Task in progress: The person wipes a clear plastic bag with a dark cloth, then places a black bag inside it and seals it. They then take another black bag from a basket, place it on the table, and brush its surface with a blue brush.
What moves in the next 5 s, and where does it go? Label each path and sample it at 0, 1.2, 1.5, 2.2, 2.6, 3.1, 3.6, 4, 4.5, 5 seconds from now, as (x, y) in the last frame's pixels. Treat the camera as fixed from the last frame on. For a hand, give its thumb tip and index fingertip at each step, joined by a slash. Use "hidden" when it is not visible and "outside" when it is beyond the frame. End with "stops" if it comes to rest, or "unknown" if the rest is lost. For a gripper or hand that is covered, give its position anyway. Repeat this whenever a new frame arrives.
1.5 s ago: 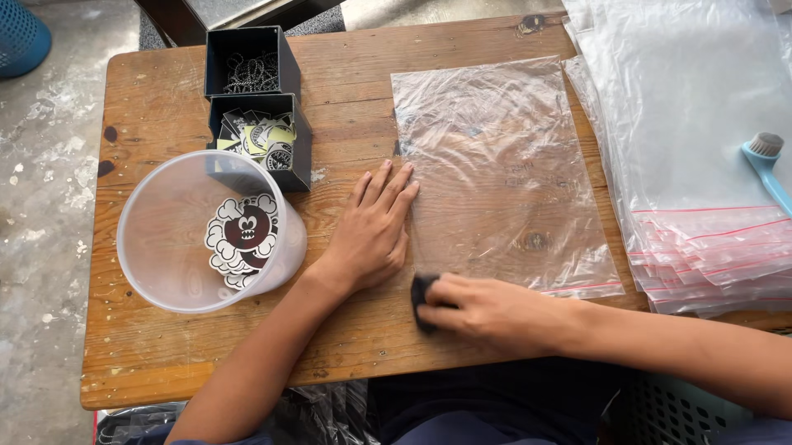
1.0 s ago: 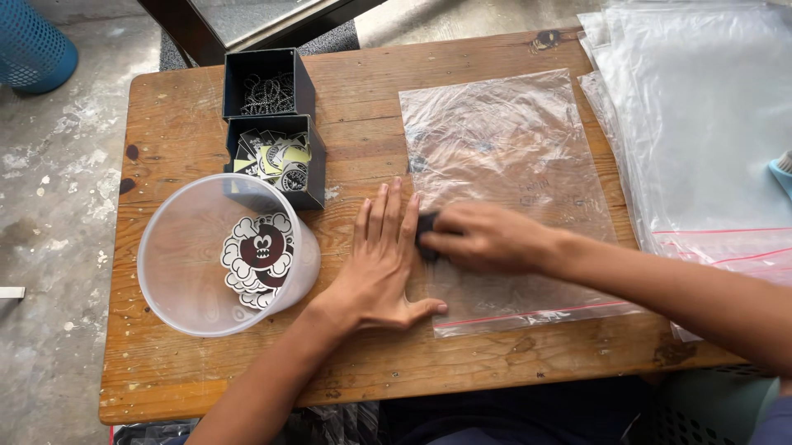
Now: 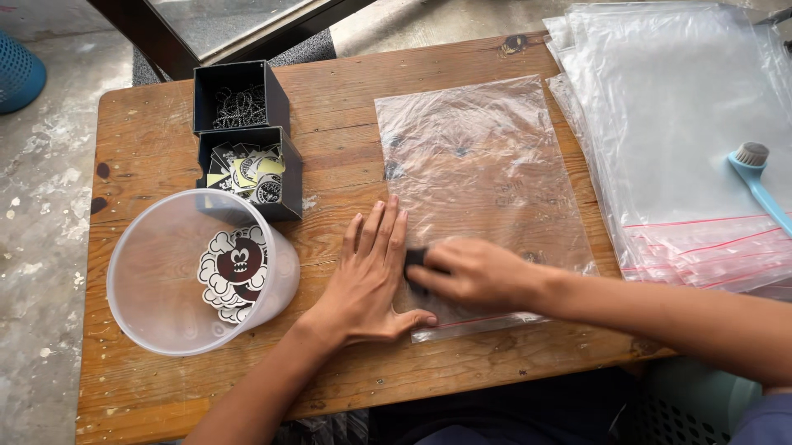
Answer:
black wiping cloth: (417, 267) (445, 196) (520, 83) (479, 209) (535, 169) (559, 215) (555, 280) (498, 255) (420, 303) (434, 358)
clear plastic zip bag: (480, 200) (486, 208) (487, 213) (484, 210) (483, 215) (477, 215) (479, 212) (486, 215) (483, 219) (489, 221)
left hand: (438, 330)/(404, 214) (440, 332)/(414, 224) (441, 331)/(415, 226) (438, 335)/(413, 227) (438, 331)/(414, 227) (440, 336)/(415, 227) (436, 335)/(415, 225) (411, 262)/(419, 232) (384, 246)/(408, 212) (404, 255)/(409, 214)
right hand: (426, 284)/(409, 273) (453, 210)/(441, 197) (535, 93)/(524, 83) (482, 233)/(475, 222) (534, 184)/(532, 173) (564, 241)/(561, 222) (554, 310)/(549, 287) (515, 281)/(494, 250) (440, 304)/(415, 294) (456, 358)/(432, 356)

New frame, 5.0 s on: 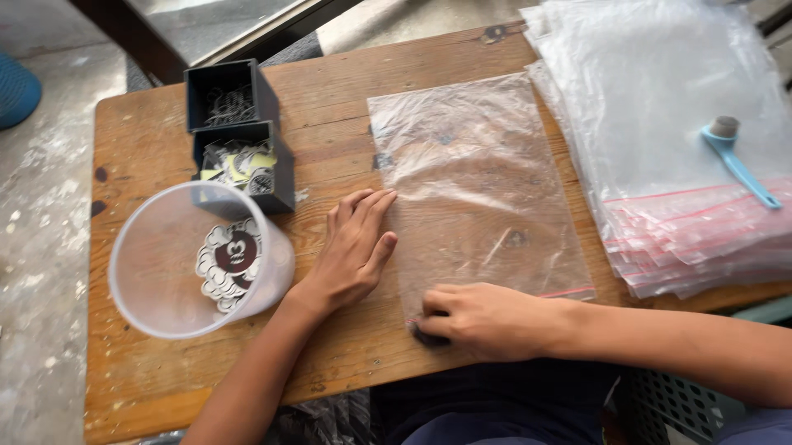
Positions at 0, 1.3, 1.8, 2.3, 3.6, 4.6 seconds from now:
black wiping cloth: (428, 333) (672, 142) (516, 242) (446, 228) (410, 323) (433, 326)
clear plastic zip bag: (474, 198) (473, 203) (478, 182) (469, 208) (469, 204) (472, 212)
left hand: (394, 235)/(397, 196) (382, 105)/(399, 69) (402, 128)/(361, 93) (386, 218)/(395, 185) (400, 231)/(417, 200) (429, 329)/(435, 220)
right hand: (449, 331)/(426, 331) (699, 135)/(696, 135) (520, 241)/(503, 225) (452, 224)/(433, 208) (433, 332)/(409, 325) (447, 327)/(434, 323)

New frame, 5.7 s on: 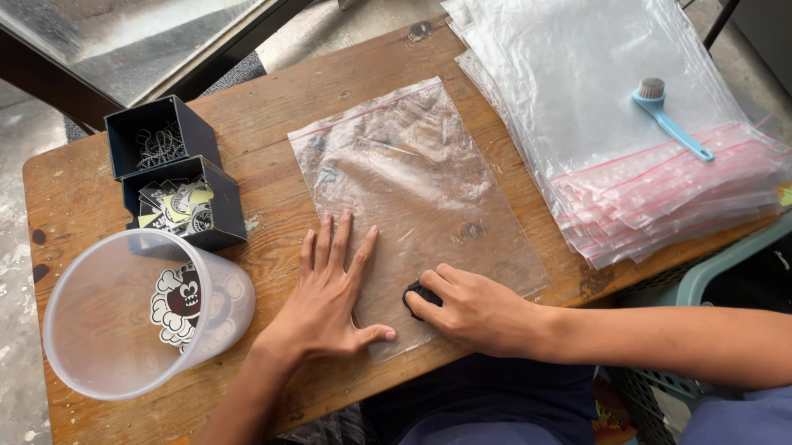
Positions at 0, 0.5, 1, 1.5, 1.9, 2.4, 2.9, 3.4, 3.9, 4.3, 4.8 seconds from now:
black wiping cloth: (421, 298) (484, 159) (419, 219) (440, 113) (389, 240) (427, 81) (369, 211) (363, 163) (336, 148) (345, 248) (299, 128)
left hand: (400, 349)/(376, 232) (403, 341)/(379, 230) (406, 339)/(376, 228) (403, 336)/(375, 227) (402, 329)/(341, 218) (401, 326)/(333, 224) (401, 321)/(324, 221) (394, 326)/(319, 221) (393, 331)/(317, 226) (391, 328)/(311, 223) (388, 333)/(311, 220)
right hand: (425, 305)/(404, 291) (495, 171)/(496, 169) (422, 225)/(420, 217) (440, 122)/(445, 113) (391, 251)/(382, 234) (433, 85)/(439, 84) (378, 219)/(374, 216) (377, 174)/(374, 163) (354, 157)/(341, 147) (365, 251)/(355, 242) (317, 131)/(301, 120)

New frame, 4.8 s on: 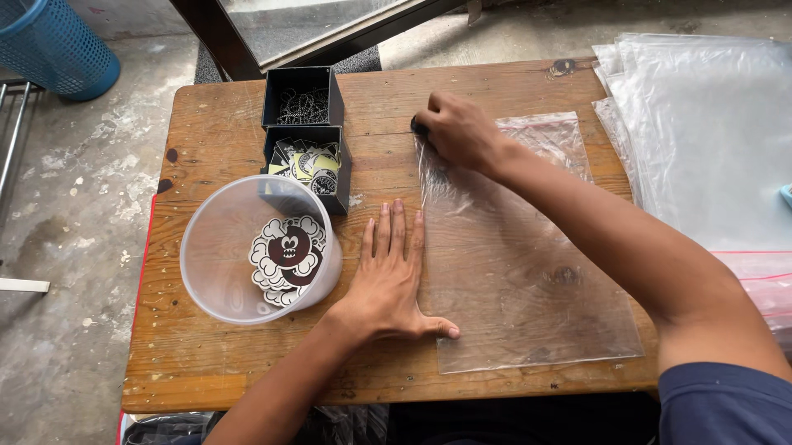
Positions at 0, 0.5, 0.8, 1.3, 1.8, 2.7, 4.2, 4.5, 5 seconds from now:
black wiping cloth: (421, 126) (433, 256) (473, 396) (732, 232) stops
clear plastic zip bag: (520, 240) (514, 245) (514, 244) (512, 245) (517, 282) (512, 221) (508, 206) stops
left hand: (459, 346)/(415, 215) (453, 267)/(424, 201) (446, 252)/(426, 199) (463, 300)/(480, 273) (459, 193)/(465, 192) (499, 347)/(489, 336) (597, 398)/(580, 352) outside outside/(731, 403)
right hand: (433, 133)/(423, 118) (445, 278)/(443, 270) (497, 416)/(473, 407) (740, 234)/(738, 201) outside/(658, 227) (583, 257)/(611, 215) (760, 411)/(780, 392) outside outside

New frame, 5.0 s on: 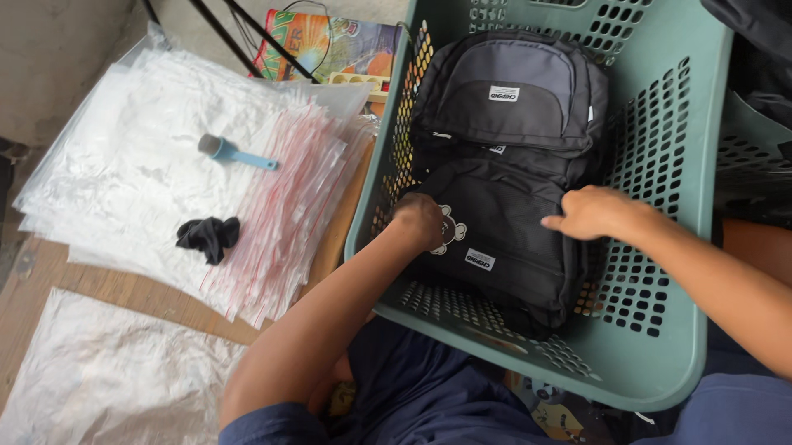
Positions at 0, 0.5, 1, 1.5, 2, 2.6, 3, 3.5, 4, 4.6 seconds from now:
clear plastic zip bag: (118, 377) (118, 377) (118, 377) (118, 377) (118, 377) (111, 428) (109, 421) (85, 427) outside (37, 430)
black pouch with cartoon tag: (501, 241) (493, 226) outside outside outside outside outside outside outside outside
left hand: (453, 236)/(427, 216) (417, 196)/(409, 193) outside/(133, 344) outside/(106, 442) outside/(126, 438) outside outside outside outside outside
right hand: (540, 222)/(579, 227) (567, 160)/(555, 137) (372, 261)/(360, 231) (155, 392)/(163, 388) outside/(73, 434) (176, 417)/(158, 359) (214, 410)/(181, 356) (248, 414)/(217, 364) outside/(145, 382) (132, 396)/(94, 361)

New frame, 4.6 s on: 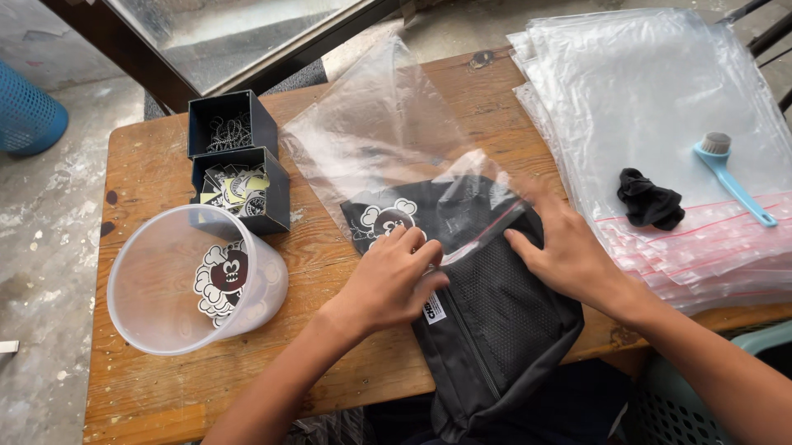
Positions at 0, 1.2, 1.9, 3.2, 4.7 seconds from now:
clear plastic zip bag: (402, 161) (427, 170) (428, 168) (447, 171) (446, 198)
black pouch with cartoon tag: (476, 290) (452, 245) (445, 205) (451, 176) (445, 194)
left hand: (446, 280)/(434, 264) (432, 323)/(437, 235) (412, 314)/(406, 276) (401, 260)/(392, 249) (403, 327)/(384, 312)
right hand: (503, 227)/(509, 178) (532, 313)/(523, 251) (517, 284)/(515, 232) (549, 250)/(535, 252) (557, 291)/(557, 282)

